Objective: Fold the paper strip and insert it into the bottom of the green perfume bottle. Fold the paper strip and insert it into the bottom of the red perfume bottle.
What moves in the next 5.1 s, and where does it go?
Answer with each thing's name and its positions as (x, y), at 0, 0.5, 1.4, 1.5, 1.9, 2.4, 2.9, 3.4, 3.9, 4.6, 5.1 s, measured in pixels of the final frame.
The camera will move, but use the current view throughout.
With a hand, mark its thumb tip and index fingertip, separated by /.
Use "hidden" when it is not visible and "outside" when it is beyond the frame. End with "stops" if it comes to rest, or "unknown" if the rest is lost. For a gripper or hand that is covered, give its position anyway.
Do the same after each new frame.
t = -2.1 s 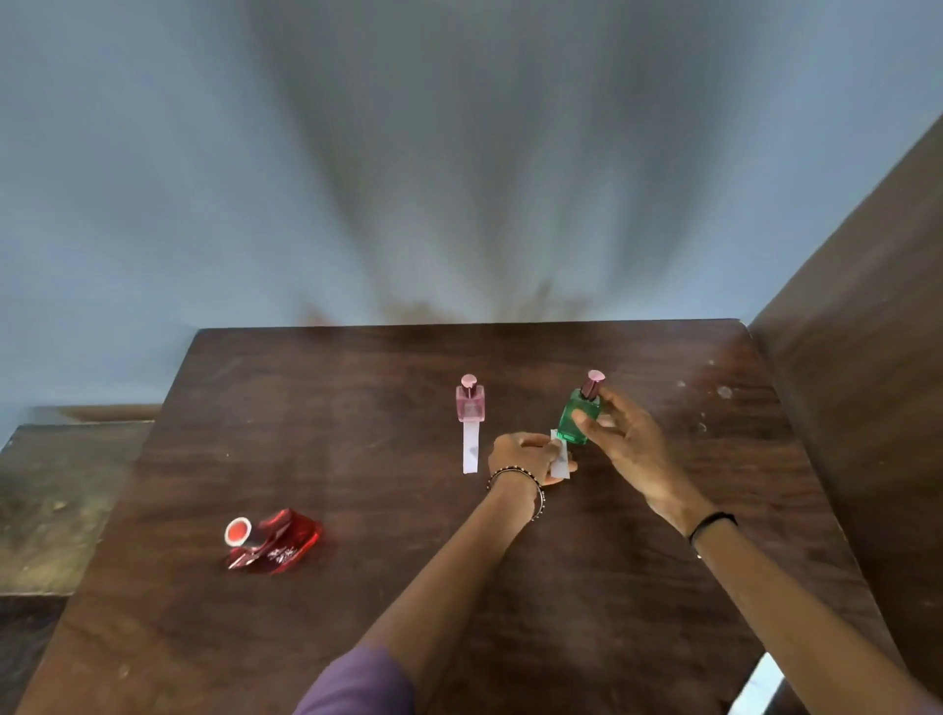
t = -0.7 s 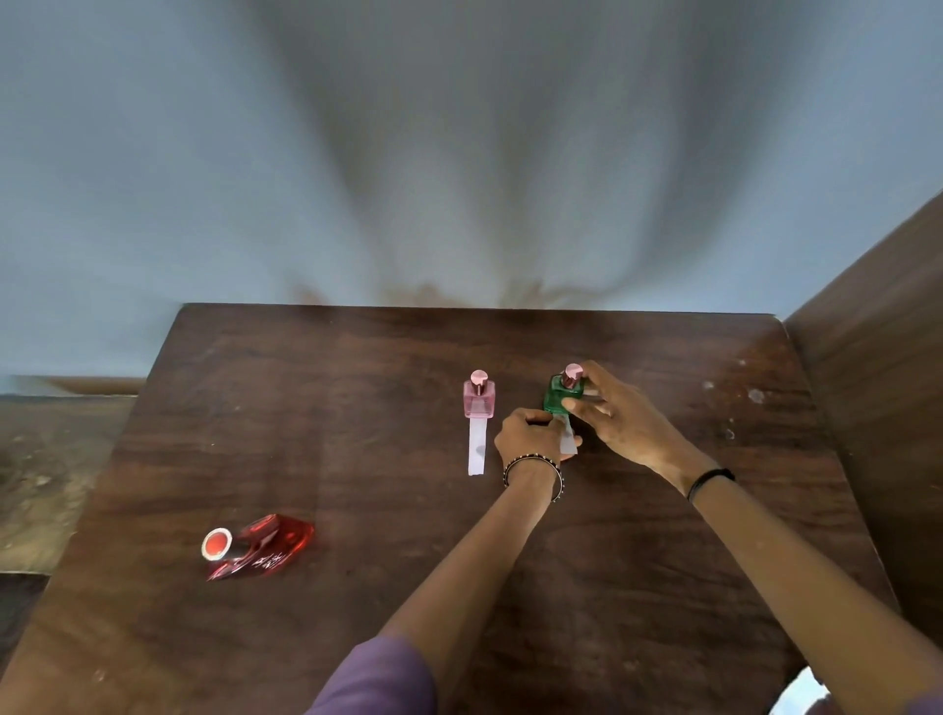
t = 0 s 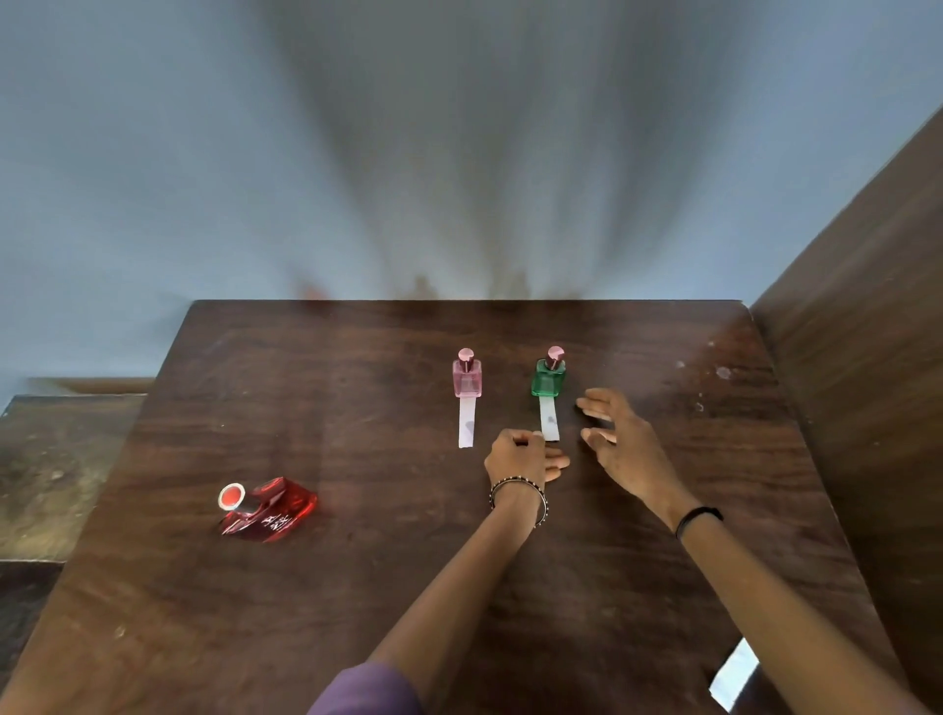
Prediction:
white paper strip: hidden hidden hidden hidden hidden hidden (761, 687) (825, 703) outside outside (621, 680)
stack of white paper strips: (734, 674) (734, 674) (754, 692) (751, 696) (753, 700) (752, 694) (754, 703) (773, 671) (774, 669) (744, 673) (744, 673)
left hand: (535, 436)/(539, 439) (586, 571)/(590, 574) (656, 691)/(663, 699) (662, 696)/(670, 703) (693, 714)/(699, 708) (674, 707)/(708, 659) outside/(736, 696) outside/(766, 669) outside/(759, 673) (736, 670)/(720, 675) (612, 632)/(620, 653)
right hand: (587, 433)/(587, 394) (616, 587)/(620, 540) outside/(739, 673) outside/(742, 680) (757, 709)/(744, 692) outside/(739, 653) (761, 707)/(755, 665) (821, 710)/outside outside outside outside

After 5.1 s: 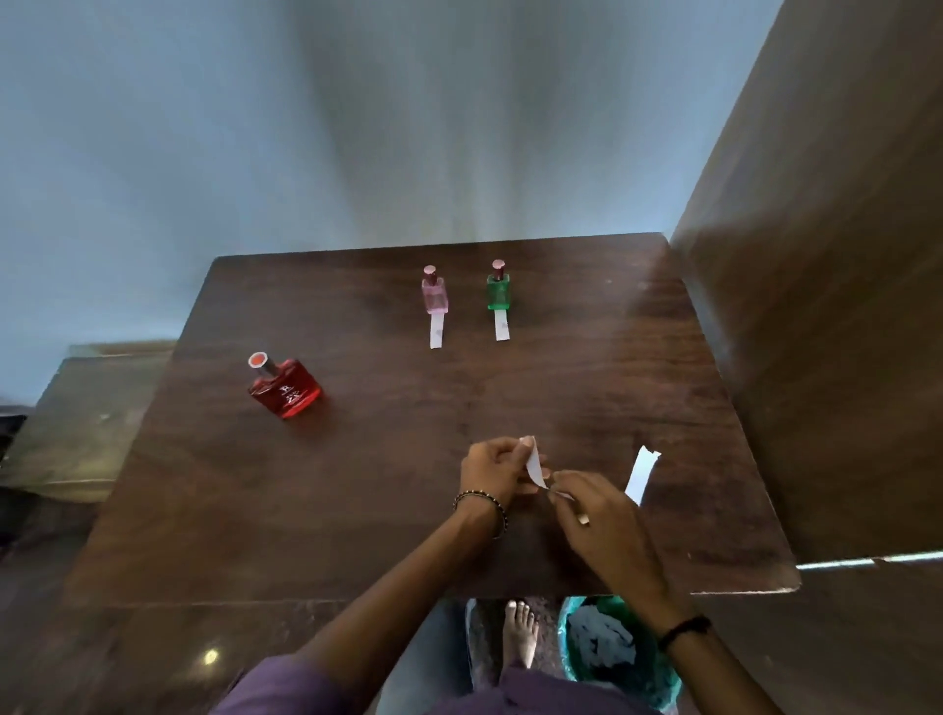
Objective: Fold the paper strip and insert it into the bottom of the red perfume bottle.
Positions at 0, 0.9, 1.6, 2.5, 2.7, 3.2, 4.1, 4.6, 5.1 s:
red perfume bottle: (286, 389) (286, 389) (283, 389) (482, 450) (500, 462) (540, 463) (540, 461) (524, 439) (540, 467)
silver cap with red top: (261, 363) (261, 363) (260, 363) (451, 391) (469, 397) (513, 398) (514, 392) (481, 370) (475, 384)
white paper strip: (536, 469) (370, 435) (359, 456) (433, 446) hidden hidden (491, 464) (490, 425) (483, 431)
left hand: (531, 441)/(538, 455) (368, 410)/(366, 411) (361, 433)/(367, 424) (438, 388)/(457, 412) (489, 396)/(497, 413) (530, 396)/(537, 416) (526, 388)/(532, 410) (500, 363)/(505, 394) (492, 376)/(496, 398)
right hand: (557, 499)/(551, 486) (374, 413)/(373, 411) (274, 406)/(278, 378) (467, 449)/(460, 434) (484, 458)/(472, 442) (513, 456)/(519, 437) (519, 452)/(518, 433) (503, 445)/(530, 418) (521, 460)/(509, 434)

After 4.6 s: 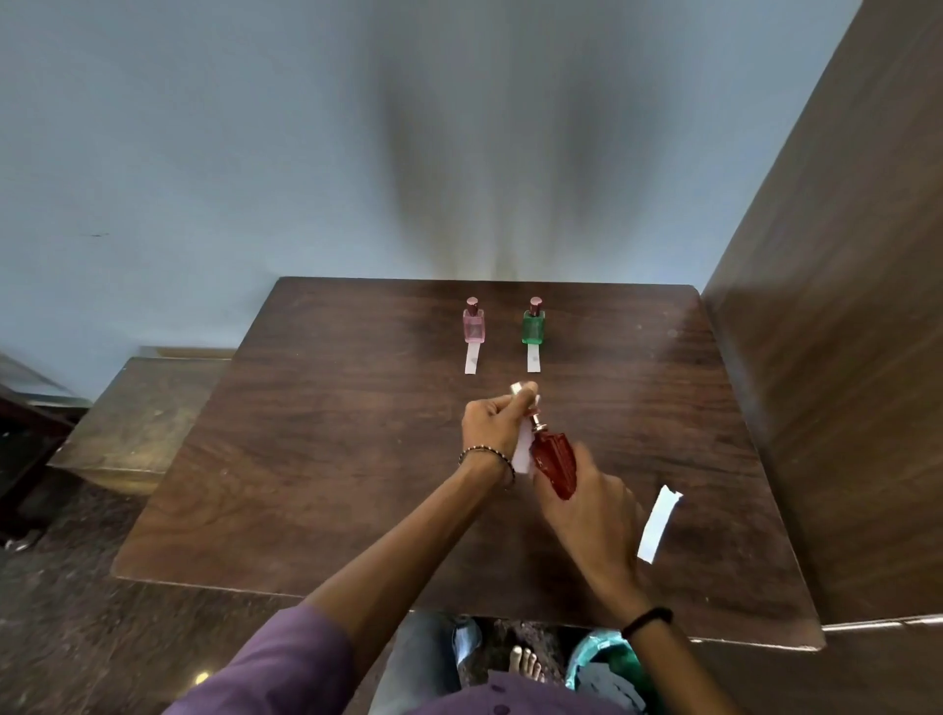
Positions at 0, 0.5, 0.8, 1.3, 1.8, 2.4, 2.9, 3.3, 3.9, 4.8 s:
red perfume bottle: (554, 461) (568, 487) (584, 479) (601, 485) (570, 457) (566, 462) (581, 458) (585, 459) (584, 467) (606, 458)
silver cap with red top: (520, 391) (515, 403) (513, 399) (525, 386) (534, 390) (541, 387) (547, 385) (554, 386) stops
white paper strip: (523, 445) (515, 450) (517, 448) (531, 436) (544, 441) (548, 434) (557, 433) (564, 432) (565, 435) (566, 441)
left hand: (537, 388)/(539, 418) (529, 399)/(530, 421) (528, 395)/(529, 414) (539, 380)/(539, 403) (554, 384)/(550, 407) (563, 382)/(557, 404) (566, 381)/(561, 403) (575, 382)/(571, 403) stops
right hand: (535, 463)/(562, 442) (551, 476)/(541, 452) (585, 469)/(562, 415) (594, 463)/(552, 436) (546, 469)/(550, 413) (541, 469)/(559, 414) (552, 465)/(573, 407) (556, 468)/(579, 411) (556, 474)/(581, 418) (567, 466)/(612, 441)

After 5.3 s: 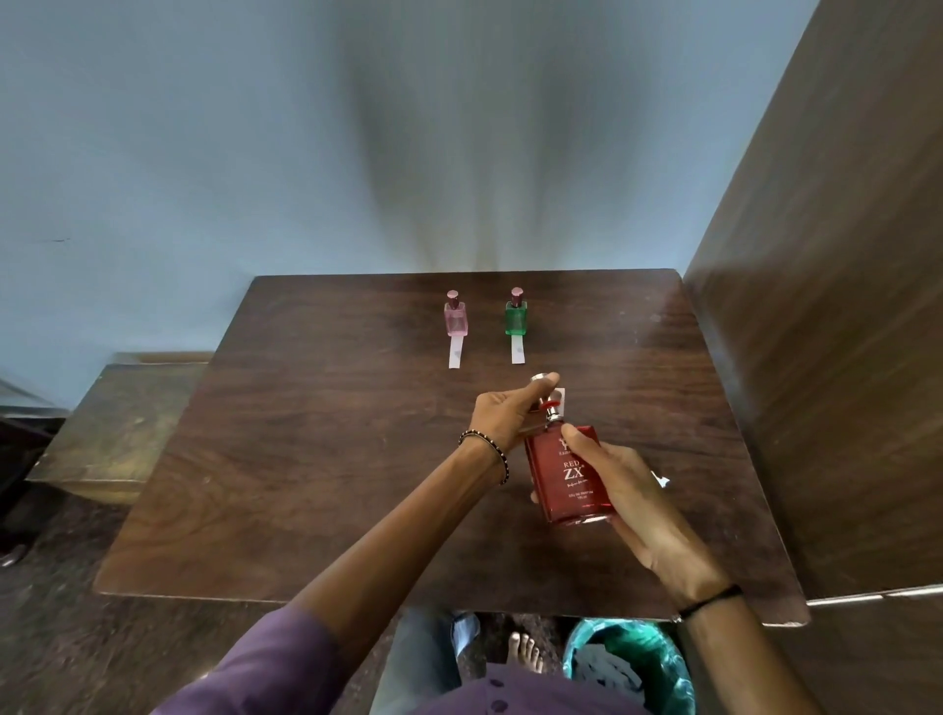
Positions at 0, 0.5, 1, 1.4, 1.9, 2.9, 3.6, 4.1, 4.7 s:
red perfume bottle: (569, 475) (567, 454) (568, 458) (565, 458) (571, 465) (573, 385) (577, 307) (575, 297) (574, 298)
silver cap with red top: (544, 386) (553, 381) (554, 384) (554, 384) (559, 399) (572, 340) (584, 276) (587, 272) (589, 279)
white paper strip: (558, 404) (575, 397) (576, 401) (575, 403) (579, 410) (537, 396) (566, 369) (578, 343) (579, 339)
left hand: (559, 381)/(558, 404) (570, 379)/(571, 410) (572, 396)/(567, 420) (564, 384)/(553, 422) (561, 373)/(565, 413) (535, 385)/(546, 364) (563, 361)/(565, 352) (577, 343)/(563, 332) (573, 332)/(559, 326)
right hand: (567, 430)/(545, 448) (573, 407)/(553, 430) (567, 411)/(553, 430) (565, 419)/(556, 423) (549, 442)/(562, 426) (560, 381)/(571, 366) (569, 306)/(581, 295) (571, 299)/(578, 284) (572, 304)/(580, 285)

